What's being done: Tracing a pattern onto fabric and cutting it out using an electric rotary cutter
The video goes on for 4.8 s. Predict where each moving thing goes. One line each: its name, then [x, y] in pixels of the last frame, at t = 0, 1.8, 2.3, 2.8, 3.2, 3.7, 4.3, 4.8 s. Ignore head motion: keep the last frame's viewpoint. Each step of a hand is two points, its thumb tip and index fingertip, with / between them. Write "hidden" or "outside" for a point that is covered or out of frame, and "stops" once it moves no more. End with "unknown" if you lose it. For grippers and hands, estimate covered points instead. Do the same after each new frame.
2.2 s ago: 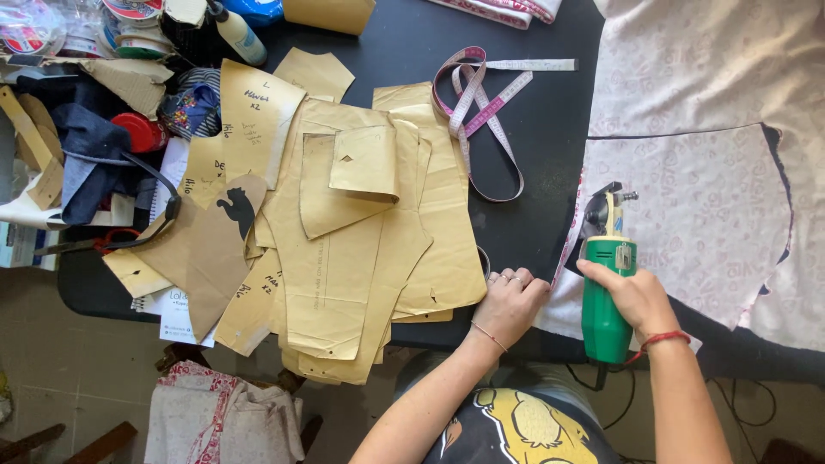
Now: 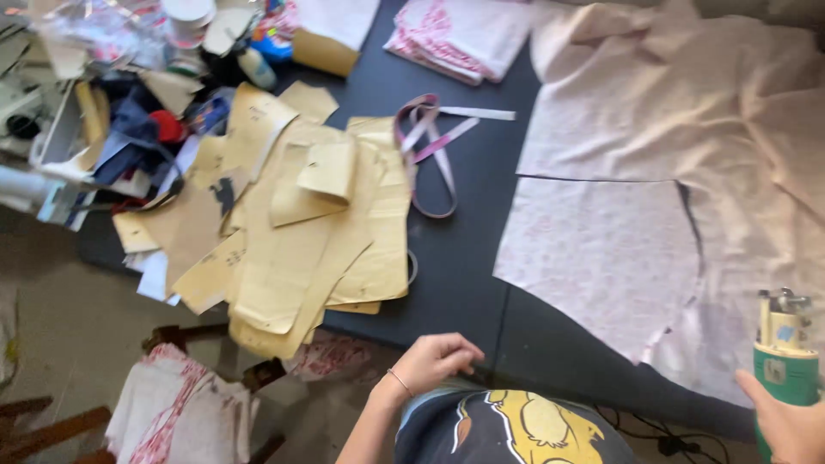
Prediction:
pale pink curved fabric panel: [602, 258] hidden hidden [762, 295] [783, 341] [783, 340] [785, 330] [797, 334]
folded fabric with red heart-print edge: [449, 45] [449, 45] [459, 9] [583, 271] [577, 274] stops
small white rectangular fabric piece: [472, 26] outside [341, 11] stops
left hand: [466, 352]/[475, 355] outside [487, 18]/[483, 16] [543, 254]/[542, 239] [541, 235]/[518, 220] [561, 244]/[540, 235] [541, 245]/[521, 220] [550, 237]/[525, 232]

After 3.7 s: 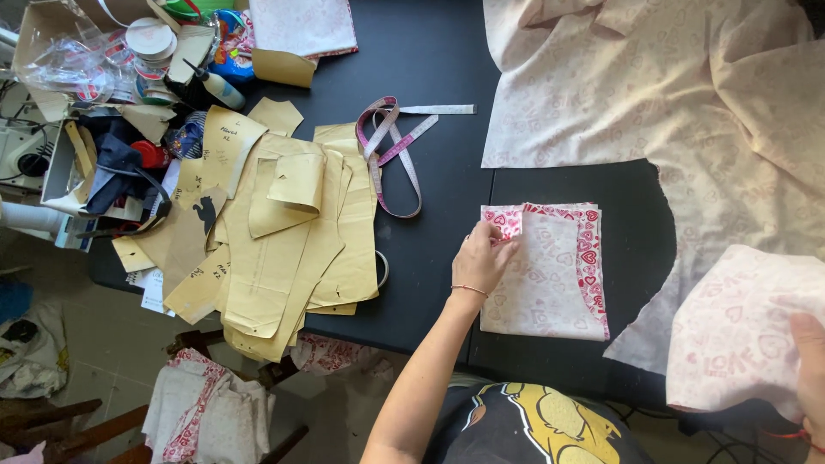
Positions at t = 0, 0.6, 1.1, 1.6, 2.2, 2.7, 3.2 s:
pale pink curved fabric panel: [748, 333] [746, 324] [752, 325] [675, 249] [531, 255] [413, 358] outside
folded fabric with red heart-print edge: [544, 271] [542, 270] [544, 269] [549, 306] [552, 260] [502, 303] [233, 456]
left hand: [517, 247]/[496, 239] [504, 247]/[483, 223] [512, 238]/[490, 234] [564, 389]/[563, 383] [511, 282]/[466, 247] [406, 352]/[402, 325] outside
right hand: [801, 324]/[788, 317] [795, 307]/[784, 295] [793, 311]/[784, 308] [730, 244]/[732, 221] [638, 305]/[636, 296] [506, 341]/[506, 326] [352, 379]/[351, 380]

